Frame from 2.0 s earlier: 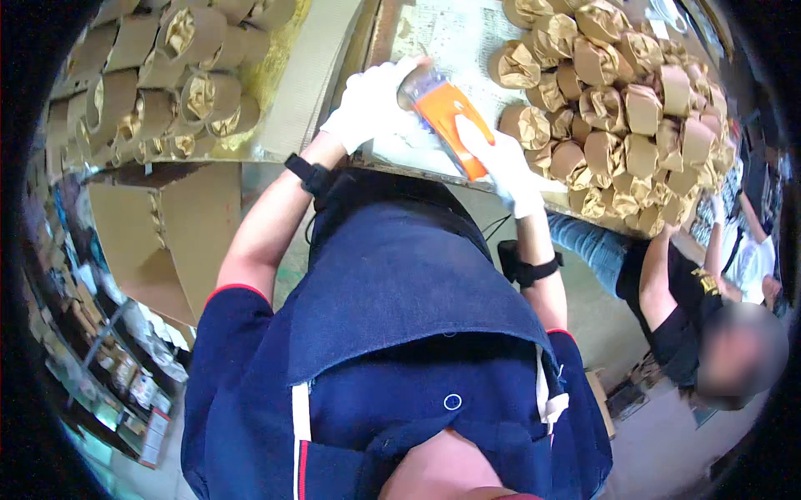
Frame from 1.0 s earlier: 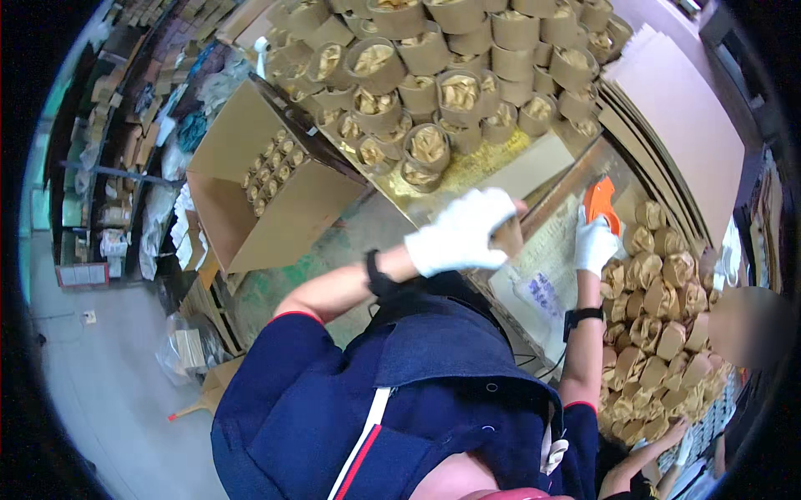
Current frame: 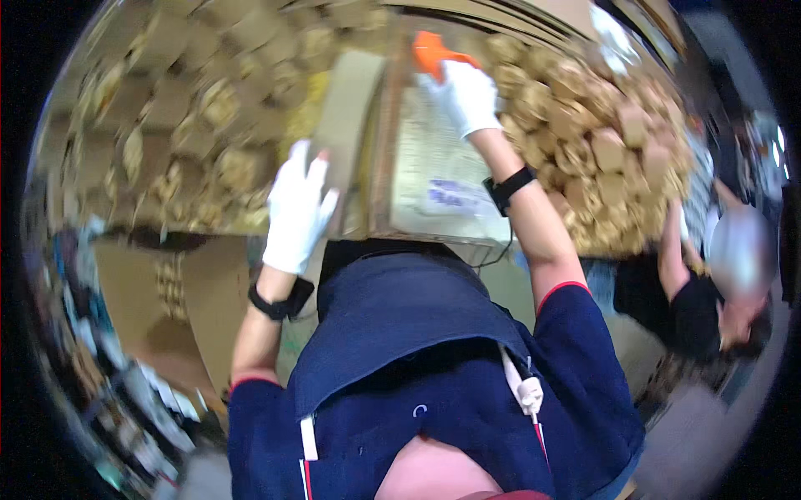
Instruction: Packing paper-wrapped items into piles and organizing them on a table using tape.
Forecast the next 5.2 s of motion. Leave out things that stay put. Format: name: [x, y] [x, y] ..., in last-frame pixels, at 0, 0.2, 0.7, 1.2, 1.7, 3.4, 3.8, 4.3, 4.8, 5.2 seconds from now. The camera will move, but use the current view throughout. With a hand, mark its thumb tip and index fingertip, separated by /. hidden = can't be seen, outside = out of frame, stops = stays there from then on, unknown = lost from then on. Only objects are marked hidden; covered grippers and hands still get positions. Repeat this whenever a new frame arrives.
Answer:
orange tape dispenser: [438, 55] [450, 69] [450, 69] [450, 69] [450, 69] [454, 187] [456, 204] [444, 81] [449, 90] [449, 90]
brown paper-wrapped item: hidden [660, 167] [655, 166] [527, 174] [430, 161] [424, 166] [428, 166] [405, 182] [102, 117] hidden
corrugated cardboard strip: [344, 131] [344, 131] [361, 130] [423, 173] [425, 141] [424, 166] [427, 166] [405, 182] [115, 104] hidden
left hand: [326, 192]/[321, 155] [332, 202]/[319, 166] [362, 196]/[351, 152] [397, 238]/[419, 226] [421, 155]/[416, 137] [423, 198]/[428, 141] [429, 190]/[426, 153] [423, 204]/[427, 178] [127, 107]/[81, 104] unknown
right hand: [436, 77]/[448, 81] [548, 106]/[551, 106] [658, 179]/[658, 141] [535, 174]/[537, 141] [443, 125]/[432, 129] [467, 186]/[468, 190] [455, 210]/[471, 222] [433, 101]/[451, 107] [500, 160]/[501, 160] [459, 192]/[462, 191]

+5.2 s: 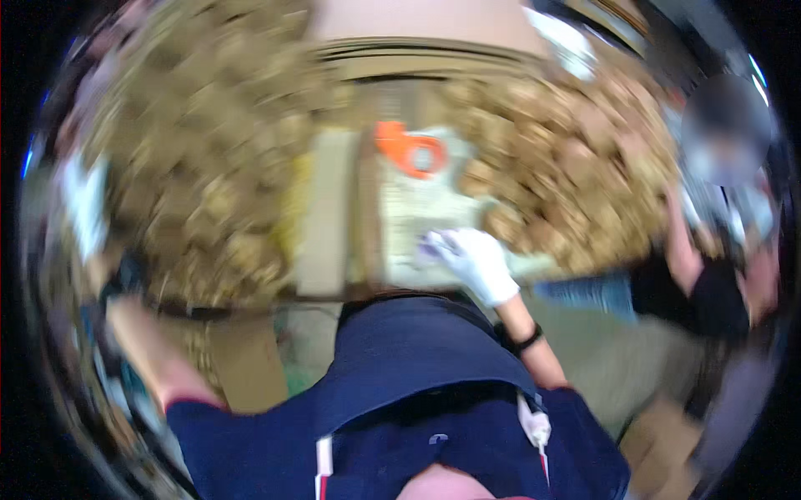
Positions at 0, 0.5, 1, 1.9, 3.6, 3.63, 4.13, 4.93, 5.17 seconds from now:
orange tape dispenser: [409, 150] [409, 150] [409, 150] [409, 150] [409, 141] [410, 138] [437, 230] [465, 234] [450, 238]
brown paper-wrapped item: hidden [631, 151] [620, 146] [412, 242] [437, 227] [438, 227] [400, 224] [403, 252] [385, 245]
corrugated cardboard strip: [325, 210] [325, 210] [318, 198] [407, 214] [437, 227] [438, 227] [400, 224] [403, 252] [385, 245]
left hand: [101, 153]/[84, 143] [297, 245]/[291, 218] [320, 262]/[300, 230] [398, 298]/[409, 283] [442, 247]/[425, 207] [443, 248]/[427, 207] [413, 241]/[403, 199] [423, 271]/[414, 235] [397, 258]/[379, 225]
right hand: [438, 241]/[445, 239] [717, 249]/[716, 237] [625, 156]/[621, 121] [417, 239]/[415, 232] [406, 169]/[425, 161] [406, 170]/[424, 161] [441, 239]/[451, 256] [484, 218]/[470, 226] [461, 218]/[451, 224]

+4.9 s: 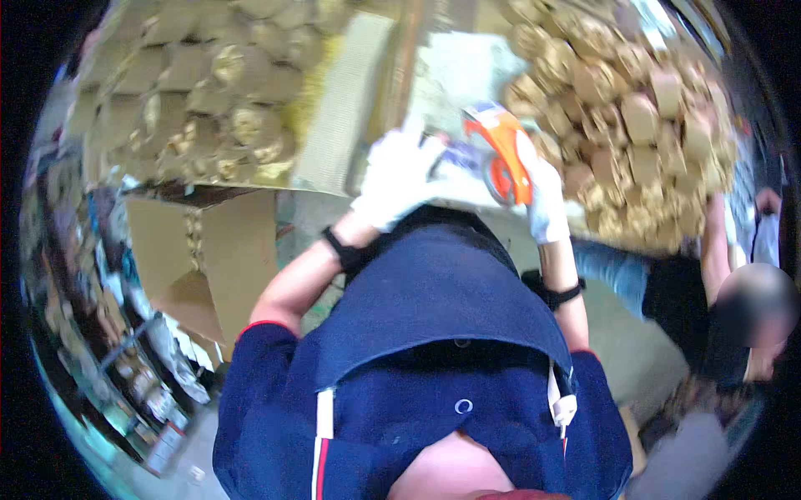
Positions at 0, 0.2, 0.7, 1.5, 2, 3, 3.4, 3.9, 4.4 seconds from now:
orange tape dispenser: [498, 150] [480, 151] [455, 136] [462, 49] stops
brown paper-wrapped item: [425, 156] [404, 142] [92, 105] hidden hidden hidden hidden hidden hidden
corrugated cardboard strip: [425, 156] [404, 142] [92, 105] hidden hidden hidden hidden hidden hidden
brown paper-wrapped item: hidden hidden hidden [658, 162] [583, 131] [525, 108] [515, 105] [522, 112] [594, 131]
left hand: [441, 181]/[441, 140] [416, 157]/[403, 118] [90, 86]/[70, 91] [358, 137]/[350, 90] [349, 122]/[342, 83] [327, 116]/[318, 78] [313, 112]/[300, 79] [325, 120]/[316, 78] [332, 126]/[323, 85]
right hand: [524, 140]/[506, 146] [498, 133]/[485, 139] [473, 118]/[462, 127] [581, 89]/[568, 78] [560, 149]/[572, 133] [499, 141]/[503, 131] [498, 133]/[505, 115] [503, 139]/[506, 129] [585, 154]/[595, 144]

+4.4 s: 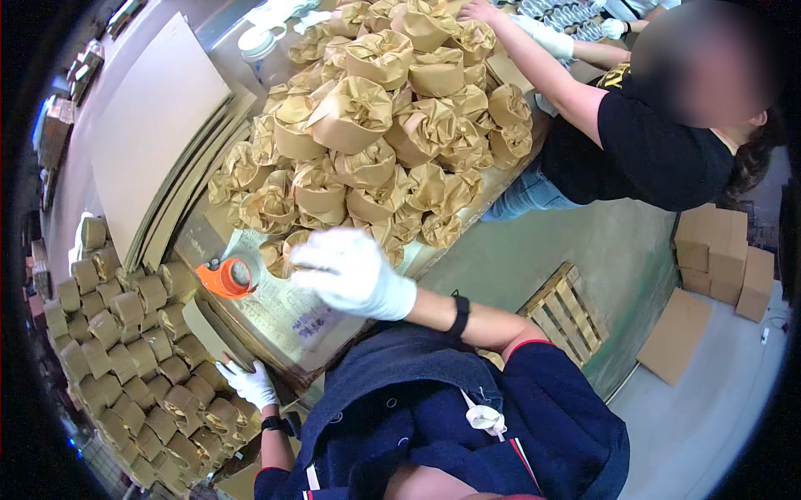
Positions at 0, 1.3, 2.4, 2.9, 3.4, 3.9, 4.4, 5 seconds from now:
brown paper-wrapped item: [302, 254] [319, 297] [307, 291] stops
right hand: [314, 283]/[303, 277] [312, 323]/[304, 271] [316, 315]/[292, 302] [311, 315]/[291, 307] [311, 321]/[291, 307] stops

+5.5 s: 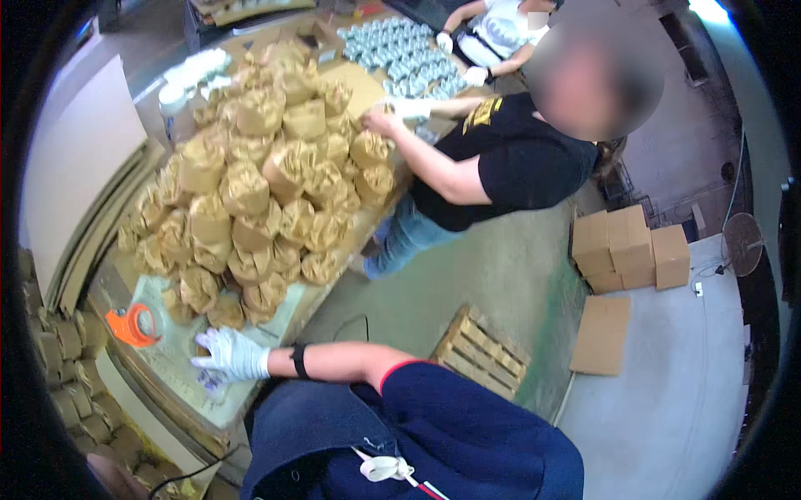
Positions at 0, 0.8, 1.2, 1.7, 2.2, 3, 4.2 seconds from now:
brown paper-wrapped item: [205, 349] [208, 351] [207, 350] [210, 342] [211, 347] [219, 355] [183, 374]
corrugated cardboard strip: [141, 410] [141, 410] [141, 410] [141, 410] [141, 410] [163, 382] [163, 379]
left hand: [137, 374]/[103, 316] [136, 393]/[93, 350] [150, 424]/[103, 389] [157, 427]/[128, 400] [191, 439]/[151, 431] [237, 406]/[210, 398] [167, 375]/[157, 371]
right hand: [215, 378]/[194, 360] [219, 372]/[198, 363] [218, 370]/[197, 362] [219, 367]/[199, 353] [218, 357]/[204, 347] [221, 363]/[209, 334] [164, 377]/[168, 352]

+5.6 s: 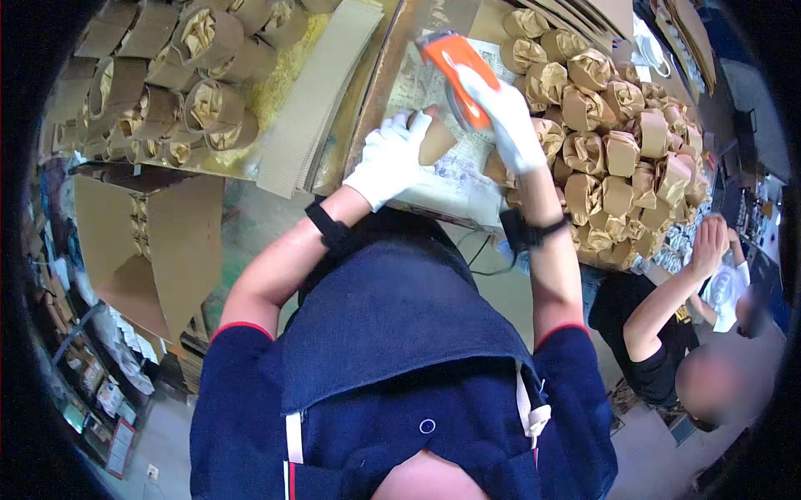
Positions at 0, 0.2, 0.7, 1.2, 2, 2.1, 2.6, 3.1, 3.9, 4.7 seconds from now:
orange tape dispenser: [458, 77] [447, 160] [450, 179] [449, 38] [448, 28] [441, 14] [451, 24] stops
brown paper-wrapped item: [431, 137] [407, 134] [425, 132] [407, 152] hidden hidden hidden hidden hidden hidden
corrugated cardboard strip: [431, 137] [407, 134] [432, 135] [396, 155] hidden hidden hidden hidden hidden hidden
brown paper-wrapped item: hidden hidden hidden hidden hidden hidden [709, 179] [712, 186] [381, 130] [408, 139]
corrugated cardboard strip: [315, 95] [315, 95] [315, 95] [315, 95] [315, 95] [315, 95] [324, 75] [398, 136] [386, 101] [408, 139]
left hand: [432, 164]/[427, 109] [420, 171]/[424, 105] [425, 157]/[425, 123] [411, 184]/[413, 142] [193, 91]/[187, 65] [281, 136]/[273, 98] [290, 163]/[290, 108] [383, 197]/[389, 169] [373, 118]/[368, 93] [407, 159]/[404, 100]
right hand: [460, 80]/[457, 86] [463, 163]/[459, 178] [451, 183]/[459, 186] [430, 53]/[454, 66] [423, 47]/[446, 55] [420, 37]/[441, 47] [722, 166]/[721, 179] [726, 192]/[719, 176] [399, 97]/[417, 87] [419, 126]/[425, 150]

